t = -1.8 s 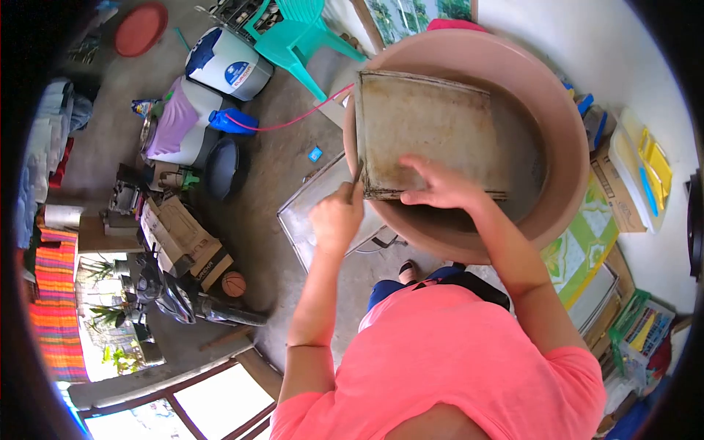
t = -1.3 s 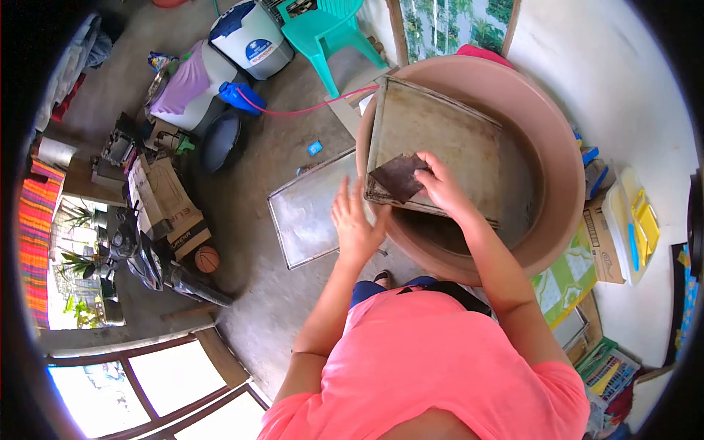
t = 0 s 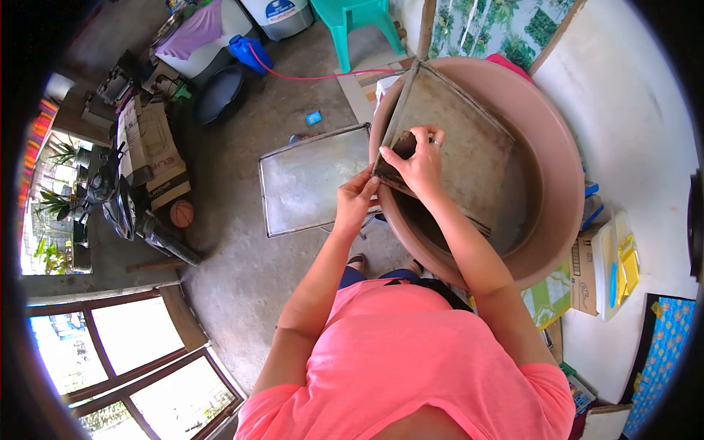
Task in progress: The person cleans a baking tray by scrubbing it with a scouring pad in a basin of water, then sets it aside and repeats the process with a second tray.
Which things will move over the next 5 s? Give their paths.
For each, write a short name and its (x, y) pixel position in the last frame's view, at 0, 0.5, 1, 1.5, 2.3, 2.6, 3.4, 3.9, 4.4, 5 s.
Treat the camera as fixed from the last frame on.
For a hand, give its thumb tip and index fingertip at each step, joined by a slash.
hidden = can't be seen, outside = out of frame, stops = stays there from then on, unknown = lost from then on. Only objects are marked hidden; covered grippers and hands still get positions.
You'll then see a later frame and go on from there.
dark abrasive sheet: (397, 155) (395, 149) (395, 151) (398, 145) (394, 149) (397, 145) (396, 144) (396, 144) (406, 151) (415, 134)
right hand: (383, 151)/(412, 131) (383, 146)/(407, 129) (383, 148)/(406, 129) (385, 144)/(407, 126) (384, 144)/(405, 126) (384, 145)/(405, 128) (382, 144)/(402, 126) (383, 145)/(403, 126) (394, 147)/(415, 130) (401, 130)/(425, 117)

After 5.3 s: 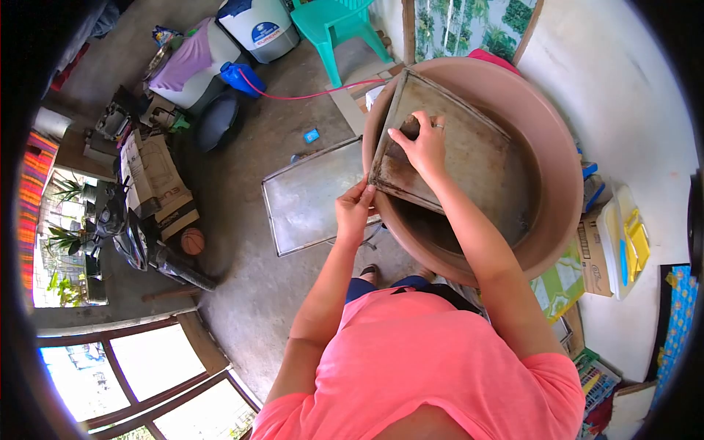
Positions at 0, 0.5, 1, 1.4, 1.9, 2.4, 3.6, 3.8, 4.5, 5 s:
stained metal baking tray: (447, 151) (446, 152) (446, 150) (447, 152) (447, 152) (447, 154) (446, 137) stops
dark abrasive sheet: (406, 134) (394, 149) (419, 165) (423, 167) (426, 169) (440, 169) (424, 60) (416, 61) (423, 55) (425, 53)
left hand: (372, 187)/(370, 176) (372, 186)/(370, 175) (371, 187)/(370, 177) (371, 187)/(369, 177) (370, 185)/(369, 176) (358, 171)/(355, 163) (390, 126)/(381, 126) stops
right hand: (392, 133)/(412, 116) (385, 148)/(403, 131) (405, 166)/(424, 149) (410, 169)/(429, 153) (414, 166)/(436, 152) (427, 156)/(451, 153) (415, 58)/(434, 51) (407, 59)/(424, 52) (413, 54)/(430, 46) (414, 51)/(431, 42)

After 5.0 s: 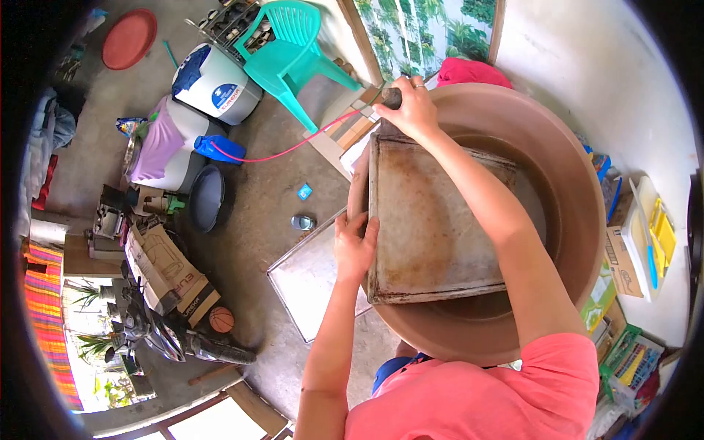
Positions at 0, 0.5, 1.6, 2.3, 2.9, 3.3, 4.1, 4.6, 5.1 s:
stained metal baking tray: (442, 219) (442, 219) (443, 218) (443, 219) (444, 220) (449, 221) (452, 222) (460, 233) (467, 237)
dark abrasive sheet: (391, 106) (390, 107) (386, 106) (396, 110) (411, 107) (507, 151) (502, 167) (528, 186) hidden
right hand: (376, 109)/(393, 87) (377, 111)/(394, 89) (374, 111)/(391, 89) (381, 115)/(399, 97) (400, 111)/(418, 93) (503, 139)/(521, 137) (500, 157)/(523, 159) (532, 182)/(533, 172) (545, 241)/(559, 227)

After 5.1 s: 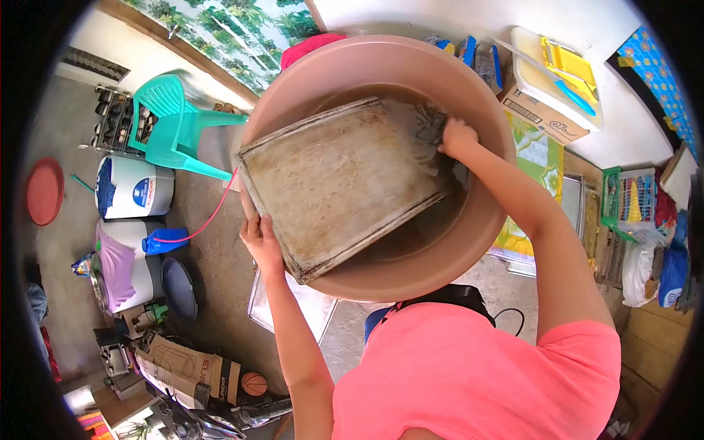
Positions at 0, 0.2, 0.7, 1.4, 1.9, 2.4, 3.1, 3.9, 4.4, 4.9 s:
stained metal baking tray: (342, 184) (338, 186) (331, 189) (325, 190) (324, 192) (324, 197) (324, 194) (320, 190) (325, 189) (327, 190)
steel wool scouring ball: hidden hidden (309, 242) (329, 265) hidden hidden (324, 271) hidden hidden (327, 260)
left hand: (267, 216)/(261, 215) (267, 218)/(261, 214) (267, 216)/(264, 214) (269, 217)/(268, 219) (268, 217)/(269, 219) (269, 217)/(264, 216) (277, 215)/(269, 216) (274, 213)/(272, 218) stops
right hand: (443, 143)/(450, 122) (443, 160)/(442, 142) (315, 246)/(308, 234) (338, 270)/(333, 269) (314, 282)/(302, 281) (445, 215)/(447, 211) (327, 273)/(329, 271) (300, 256)/(293, 257) (292, 258)/(285, 259) (333, 265)/(328, 261)

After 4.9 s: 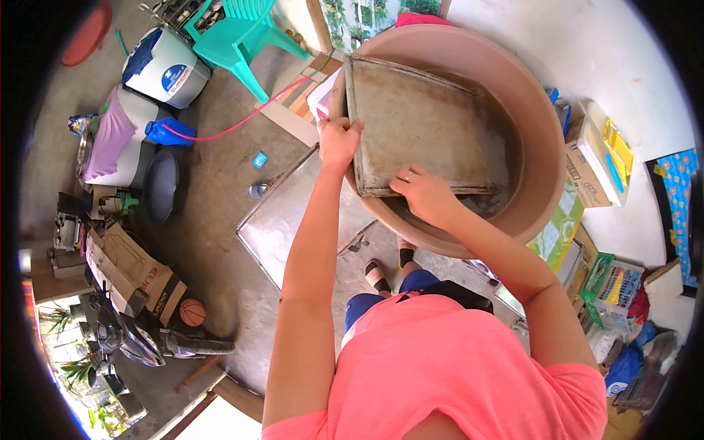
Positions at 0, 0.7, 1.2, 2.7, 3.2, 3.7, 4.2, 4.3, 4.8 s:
steel wool scouring ball: (397, 188) hidden hidden (471, 119) hidden hidden hidden hidden hidden
right hand: (401, 196)/(398, 190) (432, 198)/(423, 187) (446, 192)/(433, 181) (465, 115)/(464, 114) (449, 120)/(446, 120) (364, 85)/(361, 82) (360, 64)/(356, 58) (364, 83)/(359, 77) (362, 56)/(359, 55)

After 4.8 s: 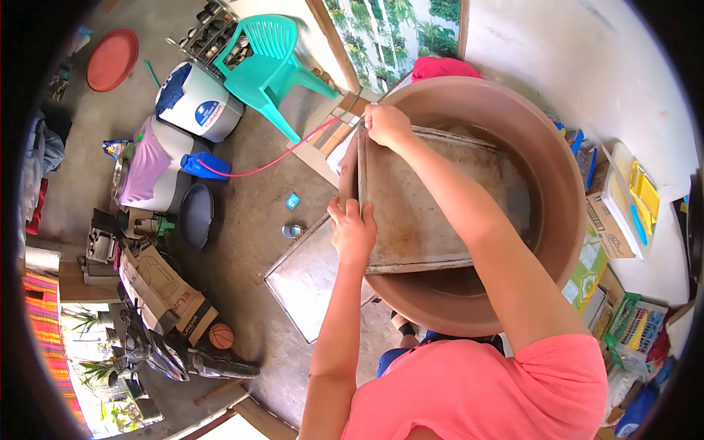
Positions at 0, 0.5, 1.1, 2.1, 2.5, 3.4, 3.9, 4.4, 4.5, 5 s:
right hand: (371, 126)/(369, 125) (403, 132)/(399, 129) (390, 127)/(388, 125) (487, 154)/(486, 155) (481, 155)/(479, 157) (488, 151)/(490, 150) (434, 179)/(430, 176) (379, 164)/(380, 161) (387, 130)/(387, 130) (464, 217)/(463, 209)

